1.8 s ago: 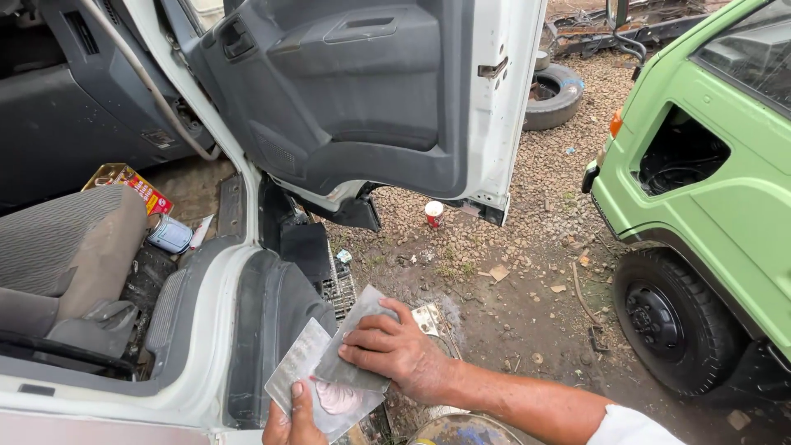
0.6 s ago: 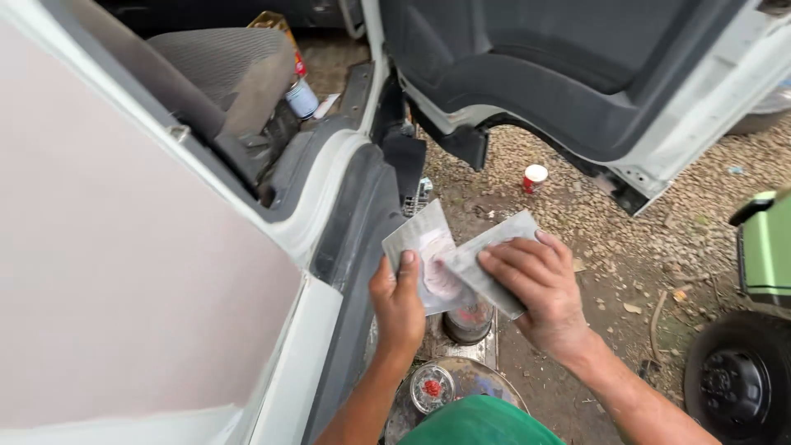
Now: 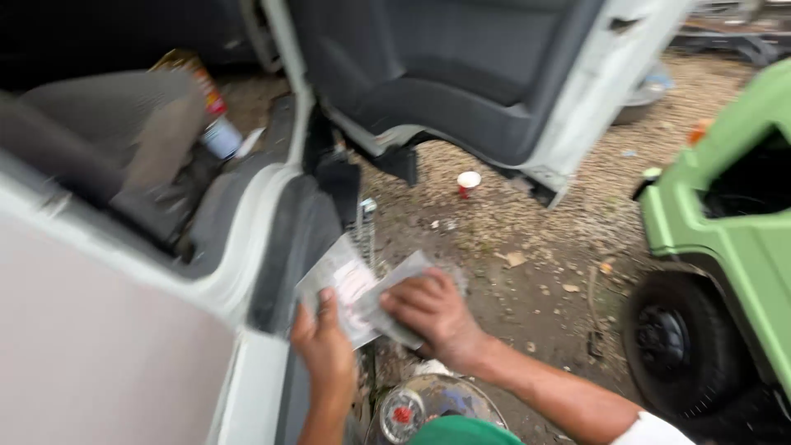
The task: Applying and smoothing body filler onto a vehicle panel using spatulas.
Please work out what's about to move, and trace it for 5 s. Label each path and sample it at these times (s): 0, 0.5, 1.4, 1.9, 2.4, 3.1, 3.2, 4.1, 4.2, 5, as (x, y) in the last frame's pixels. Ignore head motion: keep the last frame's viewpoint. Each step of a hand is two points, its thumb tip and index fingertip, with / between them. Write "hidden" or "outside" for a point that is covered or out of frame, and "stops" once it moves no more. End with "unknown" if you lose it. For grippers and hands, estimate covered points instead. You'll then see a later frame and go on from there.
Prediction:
grey metal filler spatula: (341, 289) (361, 284) (371, 280) (369, 285) (383, 282) (377, 246) (376, 243) (353, 256) (365, 255) (301, 287)
grey metal filler spatula: (398, 298) (422, 287) (427, 279) (427, 268) (430, 244) (415, 276) (414, 277) (475, 264) (472, 271) (373, 262)
left hand: (327, 291)/(331, 281) (352, 283)/(351, 267) (363, 278)/(362, 265) (355, 280)/(356, 270) (370, 275)/(372, 260) (363, 242)/(372, 238) (360, 239)/(371, 236) (331, 256)/(325, 241) (337, 255)/(331, 238) (266, 298)/(267, 278)
right hand: (408, 328)/(388, 296) (425, 317)/(407, 287) (431, 310)/(413, 278) (427, 294)/(413, 268) (446, 276)/(418, 242) (443, 304)/(404, 278) (442, 304)/(404, 279) (486, 288)/(464, 252) (482, 293)/(467, 254) (390, 294)/(356, 271)

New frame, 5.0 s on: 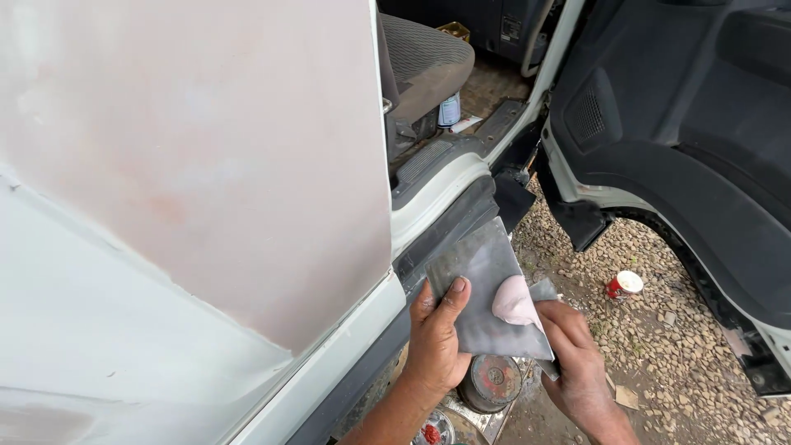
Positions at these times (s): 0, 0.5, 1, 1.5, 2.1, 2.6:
grey metal filler spatula: (489, 293) (428, 278) (445, 291) (459, 295) (400, 266) (391, 267)
grey metal filler spatula: (546, 315) (540, 352) (552, 313) (527, 330) (488, 309) (464, 300)
left hand: (461, 281)/(465, 264) (399, 277)/(406, 258) (423, 286)/(428, 273) (438, 290)/(439, 279) (393, 289)/(382, 261) (384, 302)/(359, 264)
right hand: (537, 351)/(529, 312) (546, 329)/(521, 316) (557, 320)/(567, 306) (518, 353)/(524, 341) (483, 328)/(471, 301) (470, 336)/(444, 308)

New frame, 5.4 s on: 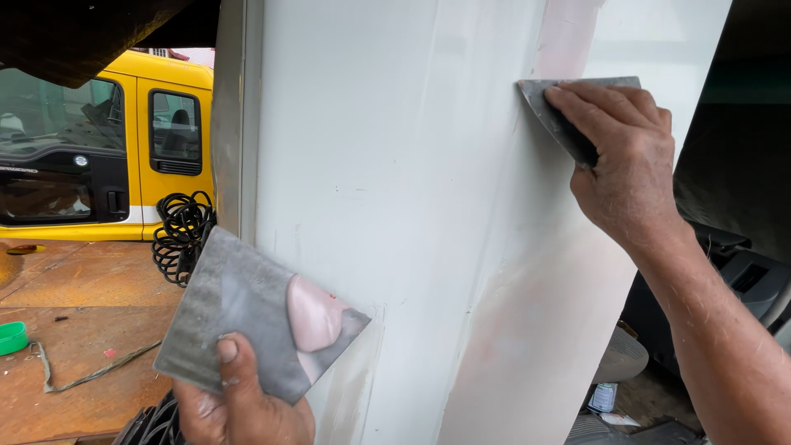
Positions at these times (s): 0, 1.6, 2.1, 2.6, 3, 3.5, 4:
grey metal filler spatula: (253, 321) (210, 269) (201, 265) (204, 264) (202, 272) (184, 278) (184, 277)
grey metal filler spatula: (575, 111) hidden hidden hidden (575, 91) (688, 14) (590, 134)
left hand: (240, 327)/(226, 297) (175, 286)/(171, 265) (168, 280)/(156, 261) (164, 276)/(172, 251) (162, 284)/(166, 257) (155, 295)/(144, 266) (156, 296)/(152, 268)

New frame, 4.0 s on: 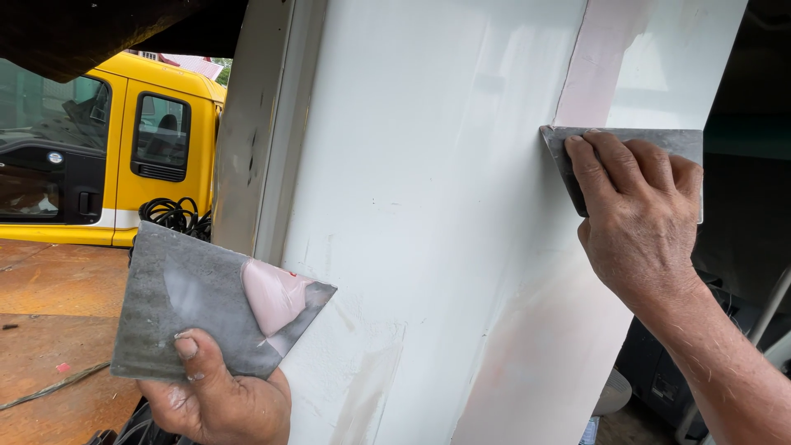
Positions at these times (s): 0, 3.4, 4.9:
grey metal filler spatula: (213, 305) (400, 430) outside
grey metal filler spatula: (620, 164) (708, 365) outside
left hand: (188, 328)/(175, 294) (363, 433)/(368, 408) outside
right hand: (607, 193)/(576, 146) (759, 418)/(742, 377) outside

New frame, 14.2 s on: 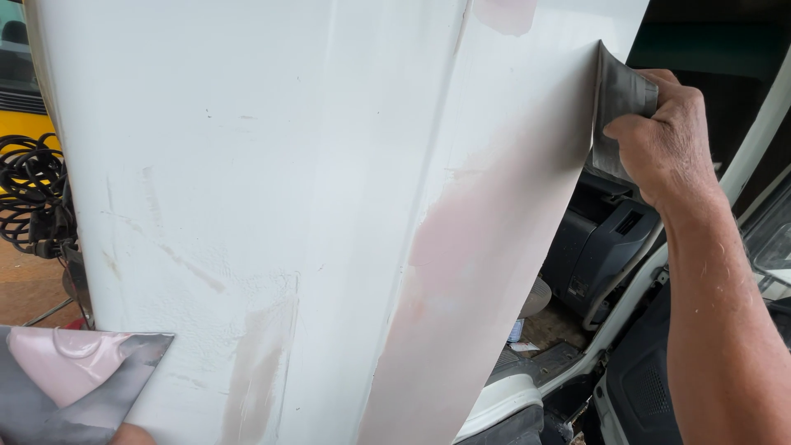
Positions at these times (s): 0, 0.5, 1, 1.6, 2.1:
grey metal filler spatula: hidden (21, 385) (125, 382) (262, 377) (243, 400)
grey metal filler spatula: (620, 114) (419, 237) (616, 219) (476, 272) (437, 280)
right hand: (616, 132)/(619, 96) (421, 268)/(416, 206) (611, 254)/(612, 193) (502, 307)/(461, 241) (471, 319)/(436, 257)

